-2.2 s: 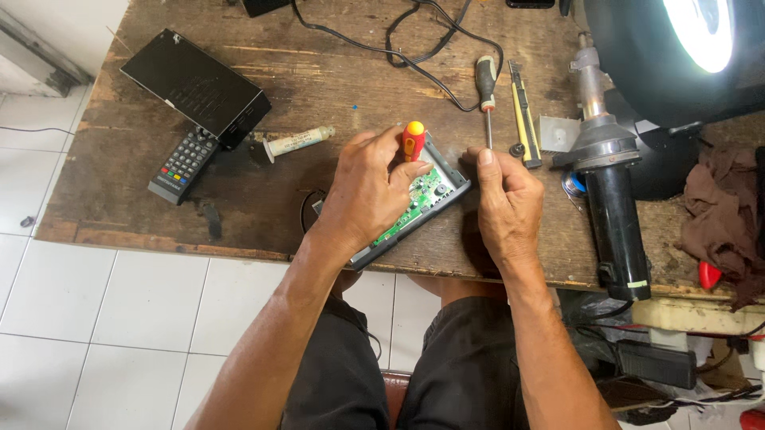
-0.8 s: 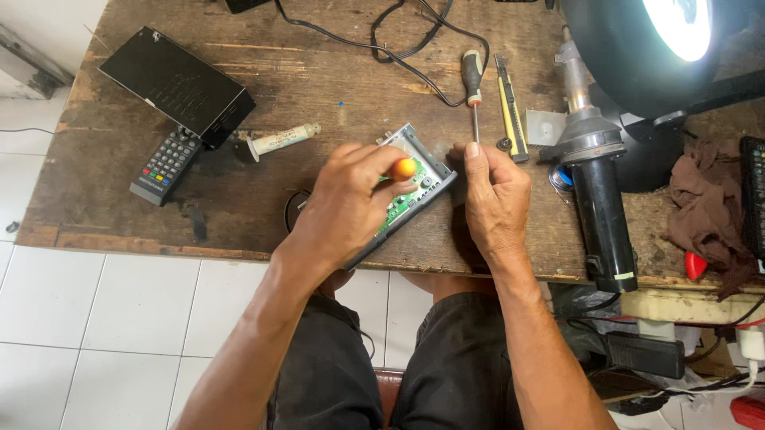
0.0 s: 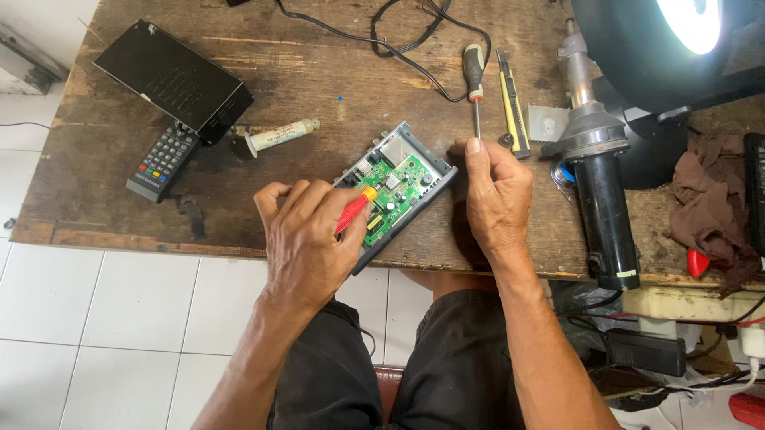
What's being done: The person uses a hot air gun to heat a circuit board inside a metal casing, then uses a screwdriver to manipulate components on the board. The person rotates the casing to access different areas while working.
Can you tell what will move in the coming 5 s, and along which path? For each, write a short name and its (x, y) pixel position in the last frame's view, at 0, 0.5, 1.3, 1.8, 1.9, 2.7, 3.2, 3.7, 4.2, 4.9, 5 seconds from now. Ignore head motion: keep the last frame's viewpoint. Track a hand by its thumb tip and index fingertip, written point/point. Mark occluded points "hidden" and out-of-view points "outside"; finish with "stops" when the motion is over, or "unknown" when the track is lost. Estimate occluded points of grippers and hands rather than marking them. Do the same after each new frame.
red and yellow screwdriver: (356, 208) (307, 176) (267, 170) (265, 169) (263, 169) (279, 180) stops
open metal casing with green circuit board: (386, 197) (386, 197) (386, 197) (386, 197) (386, 197) (386, 197) (413, 193) (436, 153) stops
left hand: (369, 212)/(361, 206) (321, 175)/(312, 181) (274, 173)/(256, 158) (266, 169)/(253, 158) (259, 169)/(249, 154) (321, 235)/(304, 212) (359, 241)/(347, 217) (405, 202)/(405, 187) (397, 204)/(403, 203) (408, 205)/(410, 206) (407, 205)/(408, 207)
right hand: (473, 144)/(455, 148) (474, 143)/(456, 148) (480, 146)/(461, 149) (480, 144)/(461, 148) (480, 144)/(461, 149) (425, 244)/(440, 249) (450, 276)/(448, 255) (495, 206)/(491, 200) (485, 214)/(484, 209) (487, 217)/(490, 206) (489, 214)/(491, 203)

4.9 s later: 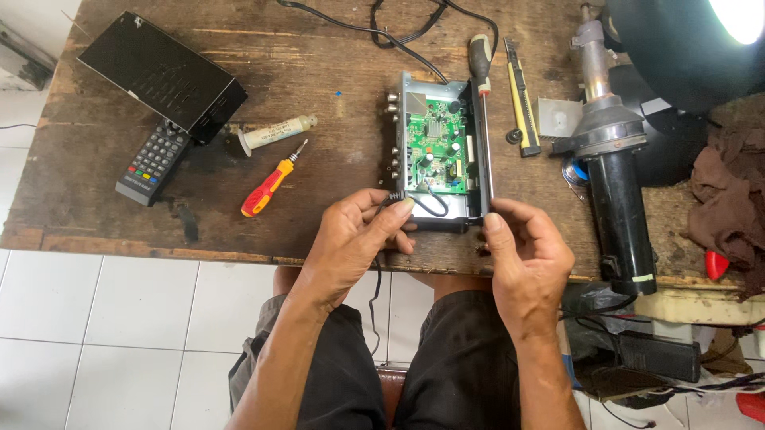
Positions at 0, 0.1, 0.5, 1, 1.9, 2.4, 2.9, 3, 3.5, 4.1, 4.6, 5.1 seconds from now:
open metal casing with green circuit board: (440, 150) (439, 151) (440, 150) (442, 152) (448, 142) (452, 141) (451, 141) (450, 142) (449, 142) (450, 144) (463, 147) (475, 148)
left hand: (408, 210)/(410, 210) (407, 211)/(409, 211) (407, 212)/(408, 210) (412, 221)/(408, 210) (409, 236)/(412, 209) (409, 238)/(413, 209) (408, 235)/(415, 206) (408, 231)/(416, 206) (405, 232)/(414, 207) (416, 250)/(411, 214) stops

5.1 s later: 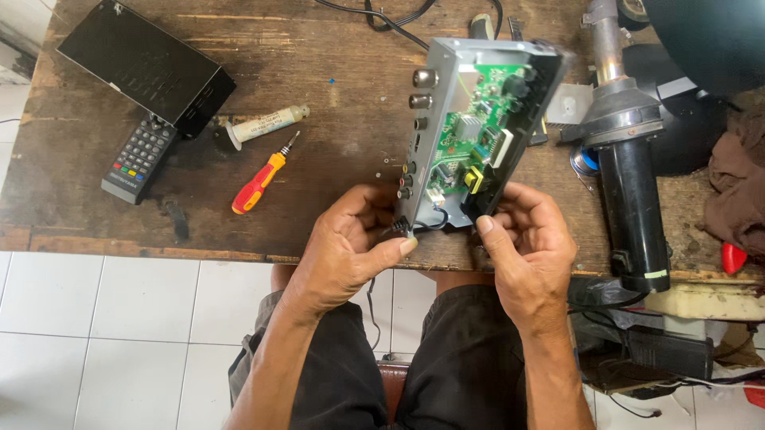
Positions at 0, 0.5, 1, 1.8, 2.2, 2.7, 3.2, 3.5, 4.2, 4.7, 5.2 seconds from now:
open metal casing with green circuit board: (476, 137) (489, 153) (483, 148) (474, 148) (471, 147) (467, 142) (433, 162) (403, 189) (401, 191) (404, 193) (421, 162)
long screwdriver with black and grey handle: (482, 26) (482, 26) (482, 26) (482, 26) (482, 26) (482, 26) (482, 26) (482, 26) (482, 26) (497, 90) (495, 90)
left hand: (417, 252)/(406, 203) (407, 247)/(406, 196) (407, 246)/(406, 195) (407, 243)/(406, 195) (406, 245)/(408, 195) (410, 243)/(408, 197) (411, 249)/(402, 223) (408, 289)/(389, 276) (418, 226)/(388, 177) (334, 187)/(303, 131) (339, 209)/(331, 175)
right hand: (482, 224)/(501, 191) (480, 228)/(500, 192) (481, 228)/(500, 190) (483, 226)/(502, 186) (484, 227)/(504, 185) (482, 228)/(500, 188) (485, 222)/(489, 192) (487, 224)/(481, 201) (483, 224)/(478, 200) (410, 307)/(496, 223) (487, 229)/(524, 161)

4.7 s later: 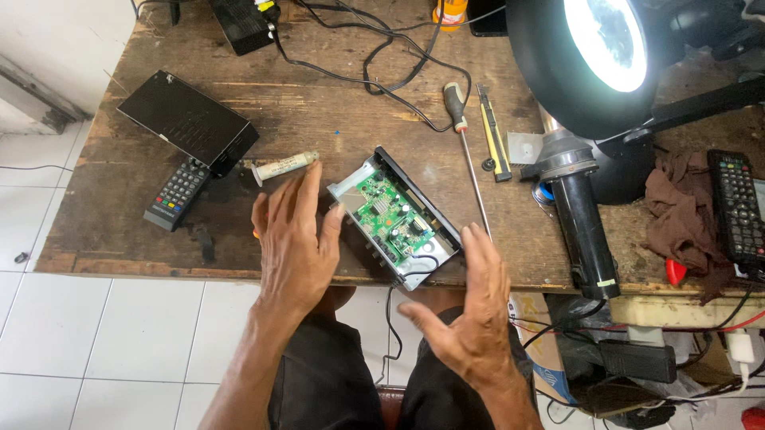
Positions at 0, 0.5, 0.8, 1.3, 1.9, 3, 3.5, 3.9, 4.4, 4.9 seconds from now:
open metal casing with green circuit board: (396, 217) (408, 194) (404, 189) (395, 200) stops
left hand: (340, 213)/(317, 170) (343, 233)/(337, 205) (343, 228)/(340, 203) (345, 229)/(329, 212) (334, 196)/(334, 177) (340, 200)/(331, 175) stops
right hand: (403, 313)/(468, 238) (464, 248)/(488, 192) (466, 233)/(480, 186) (469, 226)/(471, 190) (459, 219)/(470, 191) (444, 222)/(463, 200) (444, 224)/(464, 199) stops

